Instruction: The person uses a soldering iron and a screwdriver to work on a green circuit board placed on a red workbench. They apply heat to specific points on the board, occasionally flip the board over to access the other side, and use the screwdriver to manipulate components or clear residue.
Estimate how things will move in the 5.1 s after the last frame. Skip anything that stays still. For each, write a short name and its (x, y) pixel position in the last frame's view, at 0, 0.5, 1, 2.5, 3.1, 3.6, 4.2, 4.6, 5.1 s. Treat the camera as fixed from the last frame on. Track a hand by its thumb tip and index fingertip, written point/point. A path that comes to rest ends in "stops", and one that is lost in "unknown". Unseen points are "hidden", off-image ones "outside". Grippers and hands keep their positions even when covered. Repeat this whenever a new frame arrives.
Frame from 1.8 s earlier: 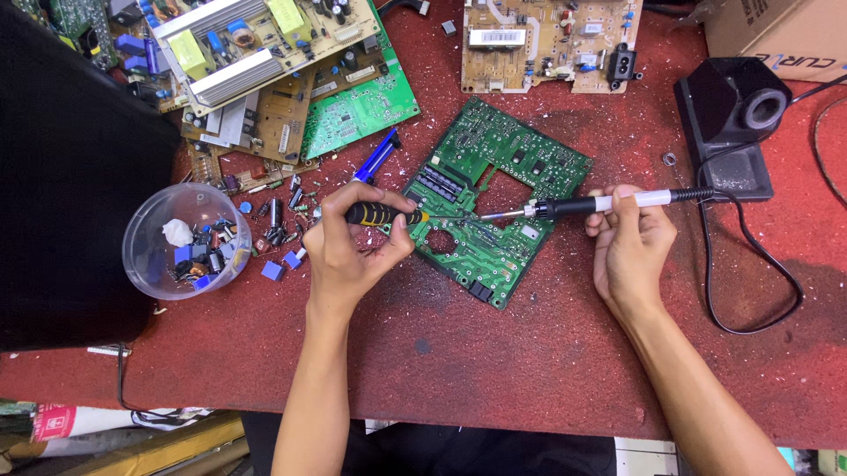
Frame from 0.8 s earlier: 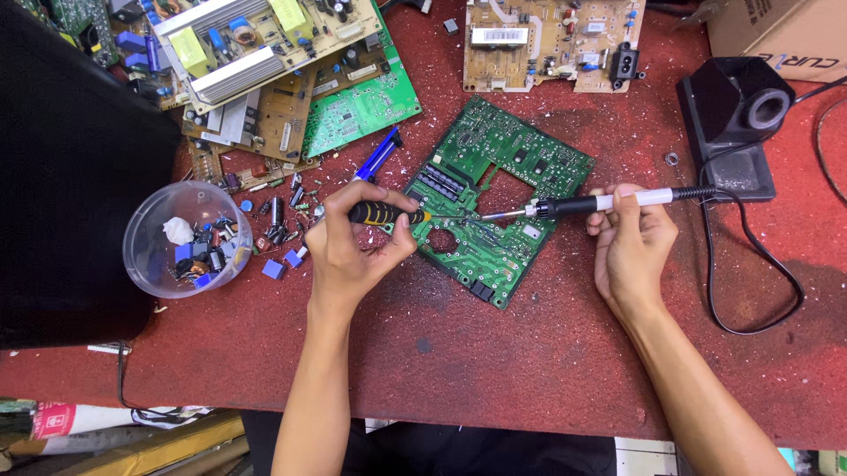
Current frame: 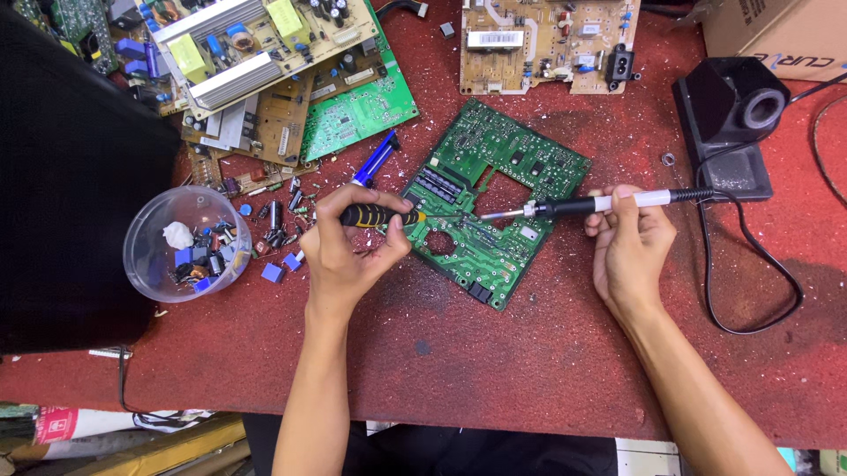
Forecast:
black and white soldering iron: (594, 204) (593, 203) (592, 205) (810, 147) stops
black and yellow screwdriver: (405, 217) (407, 218) (405, 218) (426, 240) (557, 199) (549, 202) (687, 151) (771, 173) (676, 169)
dark green circuit board with cutouts: (494, 204) (494, 204) (494, 204) (494, 204) (489, 209) (490, 209) (501, 189) (507, 177) (501, 199)
left hand: (396, 210)/(373, 199) (400, 211)/(377, 200) (396, 210)/(373, 200) (441, 233)/(434, 219) (433, 243)/(431, 214) (431, 276)/(444, 235) (462, 247)/(452, 212) (458, 234)/(446, 204) (460, 252)/(457, 228)
right hand: (620, 189)/(609, 191) (618, 188)/(607, 190) (618, 188)/(606, 190) (592, 223)/(625, 180) (563, 193)/(575, 185) (547, 199)/(556, 194) (715, 144)/(723, 146) (818, 164)/(814, 164) (702, 152)/(698, 148)

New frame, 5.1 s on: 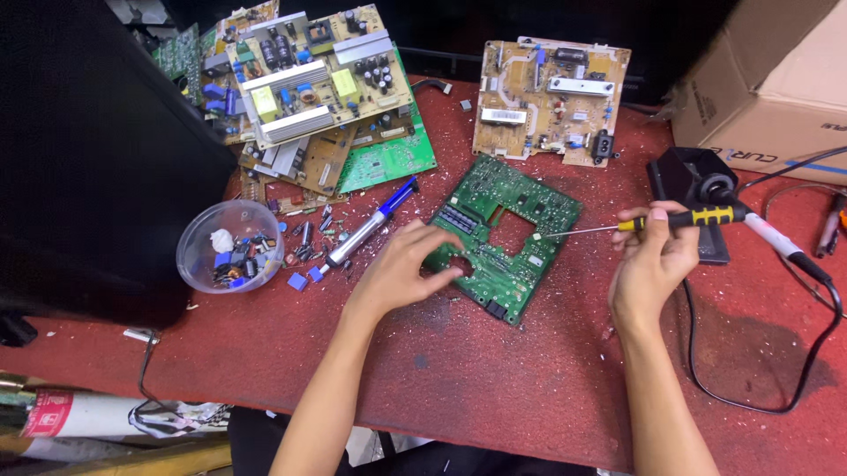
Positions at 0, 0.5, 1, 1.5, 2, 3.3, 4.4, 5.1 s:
black and yellow screwdriver: (641, 223) (674, 231) (701, 249) (644, 223) (550, 230) (633, 232) (577, 246) (571, 248)
dark green circuit board with cutouts: (500, 239) (507, 236) (556, 155) (570, 162) (573, 162) (512, 245) (506, 246) (503, 246)
left hand: (464, 272)/(463, 254) (469, 280)/(468, 259) (544, 112)/(543, 110) (561, 137)/(559, 124) (560, 134)/(555, 124) (485, 295)/(489, 291) (477, 307)/(481, 306) (474, 307)/(479, 303)
right hand: (659, 211)/(657, 208) (703, 212)/(700, 213) (715, 257)/(727, 251) (648, 226)/(659, 221) (536, 225)/(557, 166) (667, 212)/(634, 217) (567, 232)/(564, 243) (565, 235)/(561, 245)

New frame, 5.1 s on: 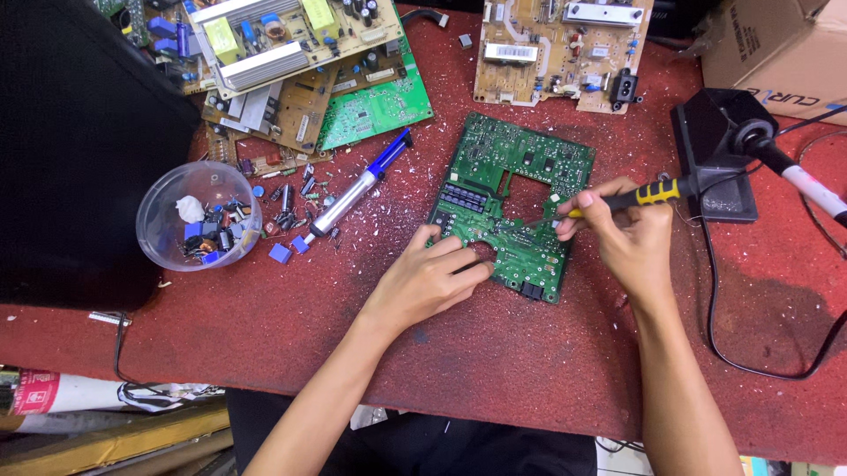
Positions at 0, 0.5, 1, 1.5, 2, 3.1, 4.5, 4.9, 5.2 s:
black and white soldering iron: (787, 171) (787, 171) (787, 171) (787, 171) (787, 171) (675, 213) (634, 226) stops
black and yellow screwdriver: (590, 209) (591, 199) (591, 210) (575, 211) (550, 233) (438, 179) (430, 183) stops
left hand: (477, 276)/(483, 272) (477, 274)/(482, 271) (479, 273)/(484, 270) (458, 254)/(465, 243) (556, 270)/(577, 257) (420, 173)/(415, 141) (419, 173)/(408, 144) stops
right hand: (584, 194)/(578, 205) (591, 175)/(582, 193) (591, 186)/(585, 202) (567, 195)/(563, 206) (531, 223)/(553, 215) (728, 211)/(708, 208) (659, 214)/(661, 223) stops

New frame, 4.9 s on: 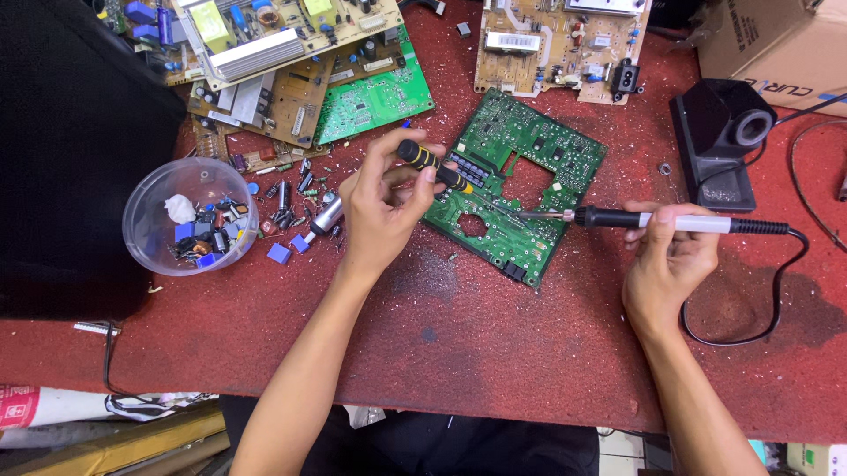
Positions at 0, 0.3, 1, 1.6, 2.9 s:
black and yellow screwdriver: (457, 181) (457, 182) (402, 227) hidden (223, 295)
blue and silver desoldering pump: (339, 208) (339, 208) (339, 208) (339, 208) (338, 143)
left hand: (432, 170)/(421, 138) (433, 170)/(422, 140) (402, 175)/(404, 153) (274, 310)/(280, 286) (304, 137)/(375, 136)

